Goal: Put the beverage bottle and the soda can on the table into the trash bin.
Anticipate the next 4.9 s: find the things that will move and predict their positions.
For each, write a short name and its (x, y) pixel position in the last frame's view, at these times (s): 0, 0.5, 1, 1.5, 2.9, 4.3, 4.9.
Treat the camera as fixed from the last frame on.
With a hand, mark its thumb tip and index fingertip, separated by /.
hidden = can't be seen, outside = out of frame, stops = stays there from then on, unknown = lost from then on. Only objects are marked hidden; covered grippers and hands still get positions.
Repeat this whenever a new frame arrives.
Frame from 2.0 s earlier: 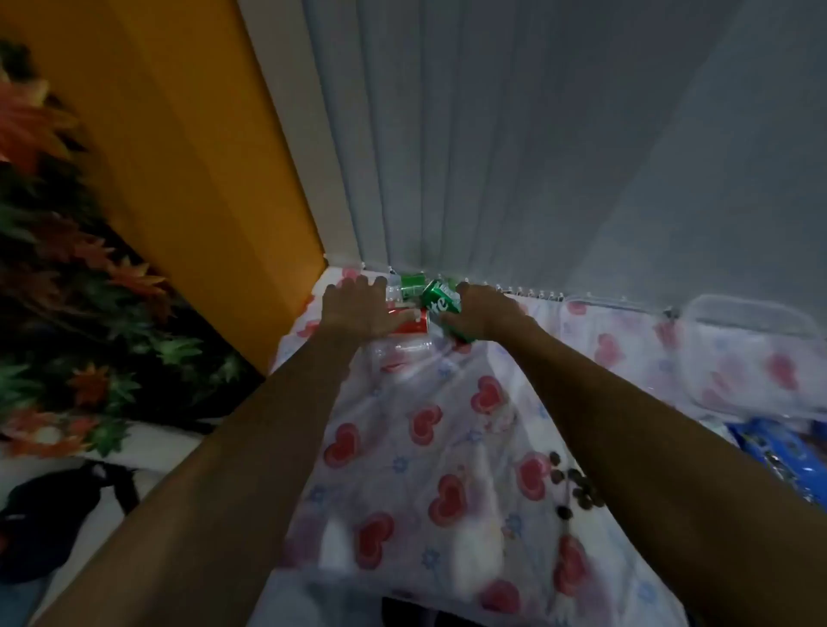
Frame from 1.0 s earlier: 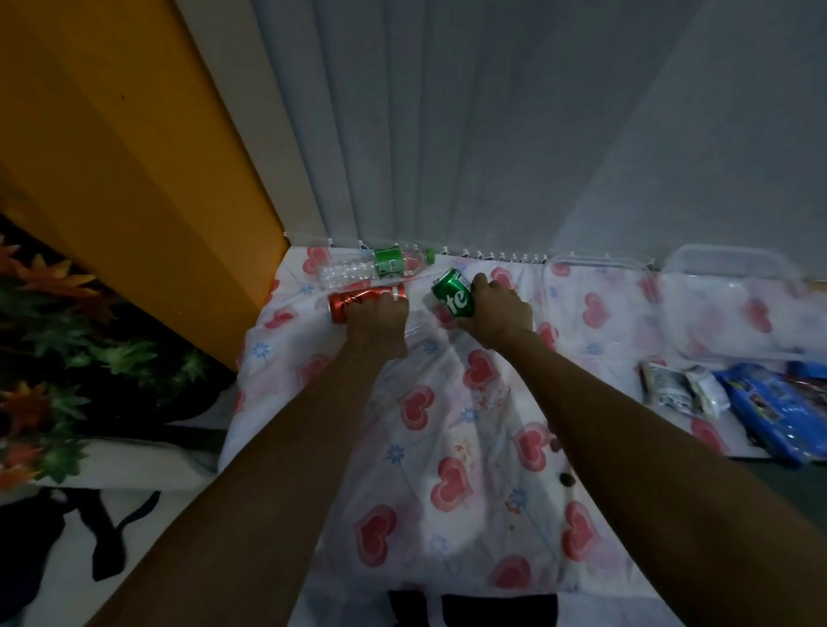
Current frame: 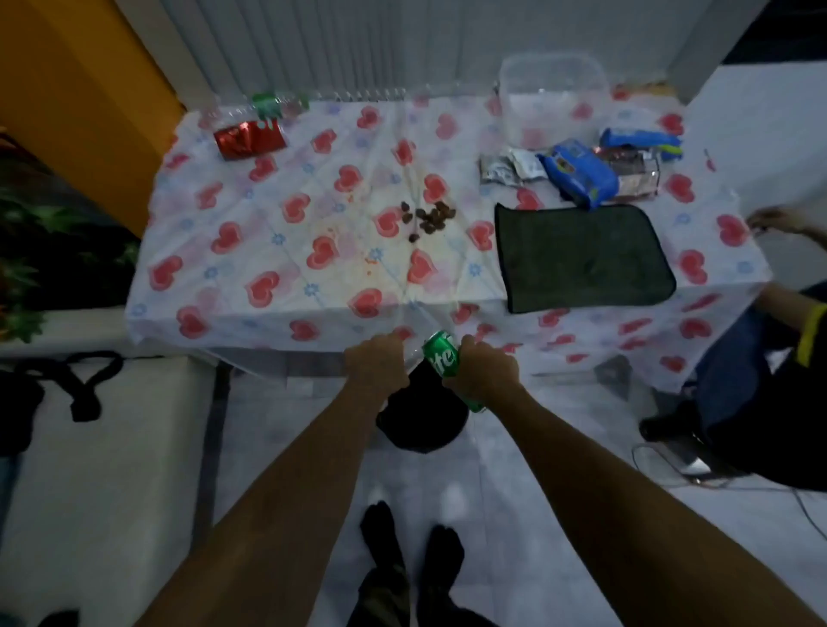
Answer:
green soda can: (446, 358) (447, 403) (439, 407) stops
red soda can: (249, 138) (249, 138) (249, 138) (249, 138) (249, 138) (300, 123) (402, 279)
clear bottle with green label and cap: (255, 109) (255, 109) (255, 109) (255, 109) (242, 90) (275, 95) (352, 250)
small clear plastic bottle: (408, 362) (414, 395) hidden hidden hidden hidden hidden
left hand: (400, 375)/(391, 350) (429, 387)/(403, 371) (425, 349)/(399, 332) (357, 190)/(311, 165) (218, 73)/(193, 67) (254, 113)/(251, 87) (354, 285)/(328, 251)
right hand: (442, 380)/(467, 345) (442, 387)/(470, 379) (432, 356)/(458, 341) (390, 191)/(423, 169) (238, 79)/(261, 63) (320, 138)/(329, 108) (429, 300)/(436, 254)

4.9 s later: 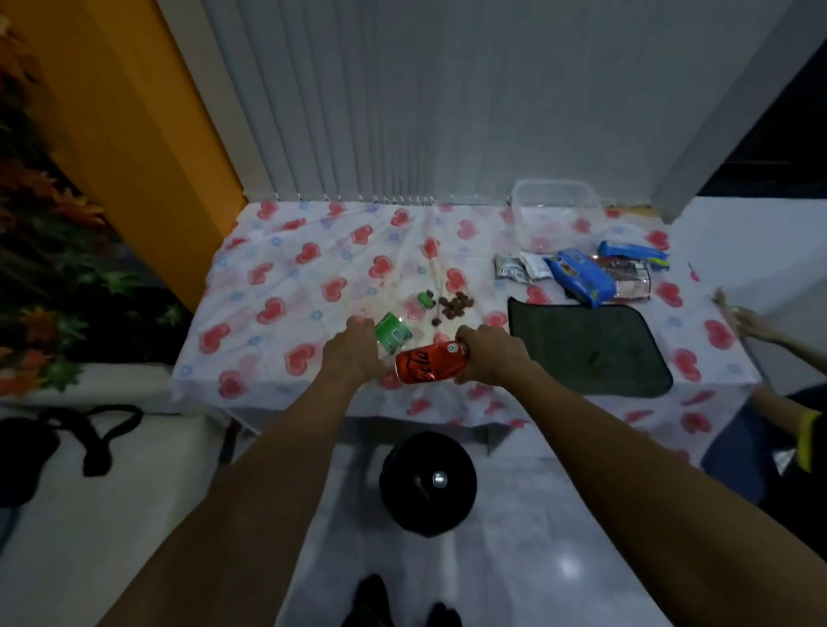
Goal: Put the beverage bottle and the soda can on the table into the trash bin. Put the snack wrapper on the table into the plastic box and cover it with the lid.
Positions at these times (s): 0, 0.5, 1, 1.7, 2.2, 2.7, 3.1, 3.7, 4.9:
red soda can: (432, 362) (448, 466) (446, 496) (438, 493) stops
clear bottle with green label and cap: (390, 334) (419, 446) (425, 482) (423, 495) (421, 503) stops
large blue snack pack: (581, 277) (581, 277) (581, 277) (581, 277) (581, 277) (581, 277) hidden hidden (579, 258)
left hand: (388, 364)/(367, 333) (416, 478)/(408, 449) (430, 493)/(423, 459) (437, 488)/(430, 459) (450, 394)/(437, 370) (486, 250)/(460, 211) (493, 195)/(461, 154) (518, 247)/(497, 219) (565, 269)/(553, 249)
right hand: (454, 382)/(460, 342) (456, 481)/(475, 447) (447, 491)/(465, 478) (444, 491)/(460, 474) (461, 408)/(482, 385) (501, 277)/(530, 246) (521, 213)/(554, 183) (553, 264)/(581, 240) (576, 292)/(594, 258)

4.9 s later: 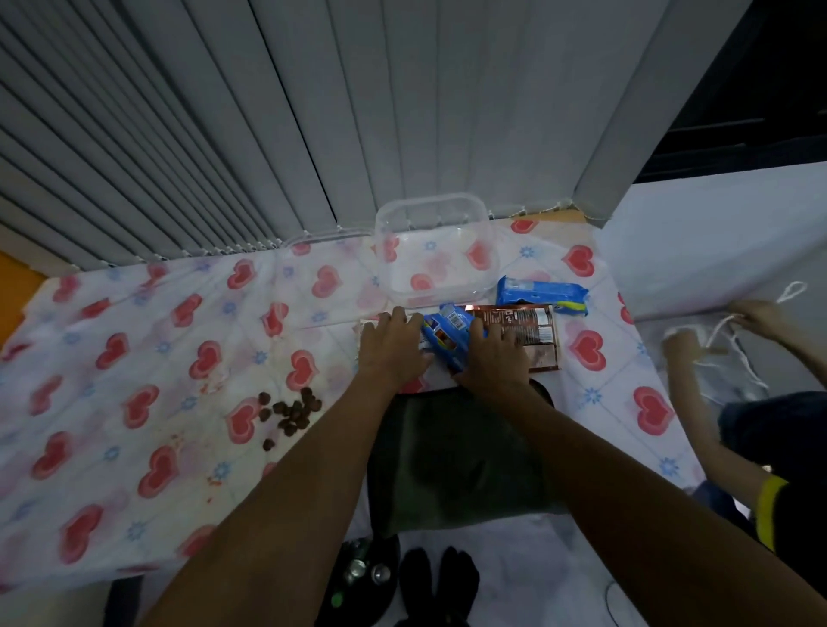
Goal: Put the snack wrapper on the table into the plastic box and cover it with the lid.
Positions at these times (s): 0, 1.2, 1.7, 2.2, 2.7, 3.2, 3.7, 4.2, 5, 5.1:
large blue snack pack: (447, 335) (436, 259) (448, 271) (440, 275) stops
slim blue and yellow snack pack: (543, 295) (543, 295) (543, 295) (530, 287) (525, 290) (536, 238) (426, 244) (422, 254) (434, 251) (434, 251)
small silver and white wrappers: (367, 331) (367, 331) (367, 331) (367, 331) (367, 331) (367, 331) (367, 331) (367, 331) (394, 340) (394, 342)
left hand: (431, 352)/(417, 319) (421, 276)/(421, 235) (447, 268)/(431, 248) (530, 290)/(505, 257) (516, 314)/(498, 270) (493, 283)/(464, 243) (434, 274)/(404, 244) (433, 271)/(406, 252) (376, 348)/(373, 333) (373, 345)/(372, 334)
right hand: (452, 377)/(477, 320) (451, 279)/(447, 242) (456, 260)/(451, 243) (551, 290)/(559, 262) (536, 302)/(546, 284) (542, 253)/(563, 233) (437, 252)/(444, 233) (426, 258)/(437, 251) (409, 366)/(399, 316) (410, 374)/(399, 320)

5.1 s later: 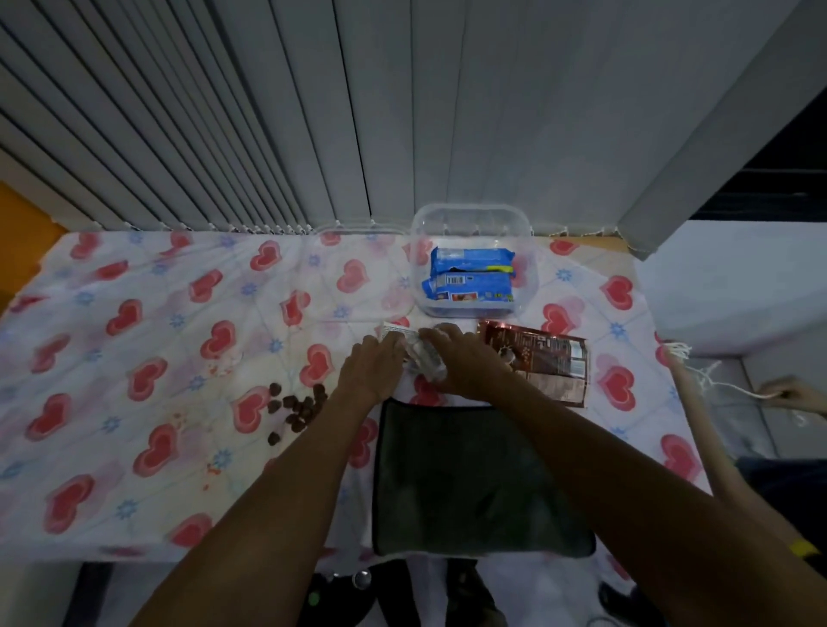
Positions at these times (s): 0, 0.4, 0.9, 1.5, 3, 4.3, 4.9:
small silver and white wrappers: (416, 350) (410, 350) (455, 248) (469, 227) (478, 245) hidden hidden
brown foil snack wrapper: (540, 362) (540, 362) (540, 362) (540, 362) (530, 364) (488, 254) (476, 258)
left hand: (396, 351)/(395, 338) (390, 341)/(387, 331) (414, 245)/(418, 231) (450, 232)/(446, 221) (508, 391)/(494, 350) (447, 287)/(473, 244) (481, 284)/(475, 266)
right hand: (430, 386)/(425, 329) (430, 374)/(430, 341) (483, 270)/(484, 237) (484, 244)/(484, 216) (563, 378)/(586, 378) (533, 247)/(545, 250) (510, 266)/(519, 235)

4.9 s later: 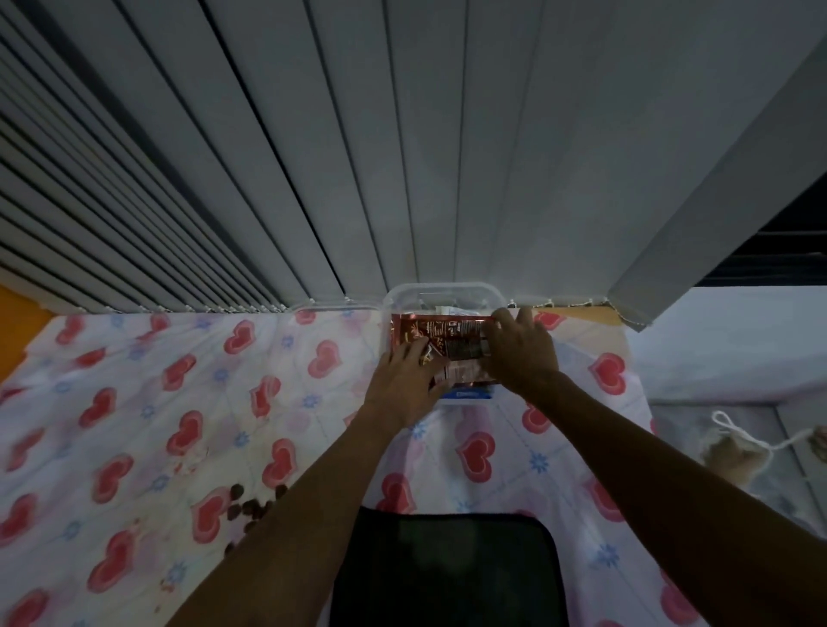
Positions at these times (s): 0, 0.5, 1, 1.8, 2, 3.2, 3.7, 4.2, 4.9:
clear plastic lid: (326, 354) (326, 354) (326, 354) (298, 348) (277, 342) (447, 344) (444, 334) stops
left hand: (449, 380)/(445, 355) (367, 368)/(361, 345) (292, 382)/(284, 359) (233, 361)/(242, 366) (210, 324)/(224, 343) (405, 331)/(388, 322) (400, 311)/(392, 301) (401, 323)/(392, 304) (418, 330)/(405, 291)
right hand: (481, 357)/(491, 322) (374, 353)/(388, 323) (329, 386)/(338, 360) (344, 383)/(342, 380) (323, 349)/(327, 336) (504, 316)/(518, 304) (497, 302)/(506, 300) (488, 321)/(495, 311) (474, 328)/(494, 288)

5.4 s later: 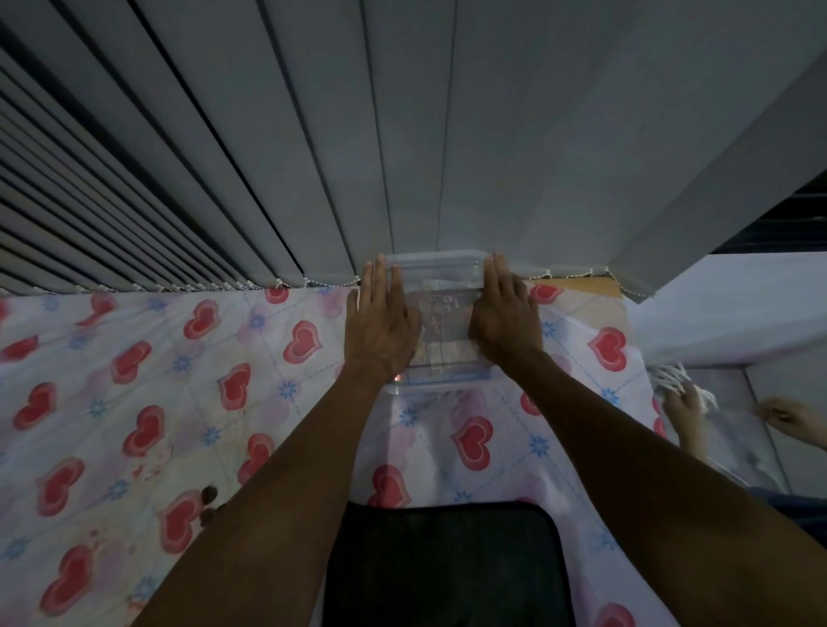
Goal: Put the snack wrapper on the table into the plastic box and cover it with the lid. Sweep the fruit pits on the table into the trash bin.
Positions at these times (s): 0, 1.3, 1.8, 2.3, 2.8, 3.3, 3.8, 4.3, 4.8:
clear plastic lid: (441, 317) (424, 353) stops
left hand: (409, 306)/(393, 266) outside outside outside outside outside outside outside outside
right hand: (459, 307)/(488, 262) outside outside outside outside outside outside outside outside

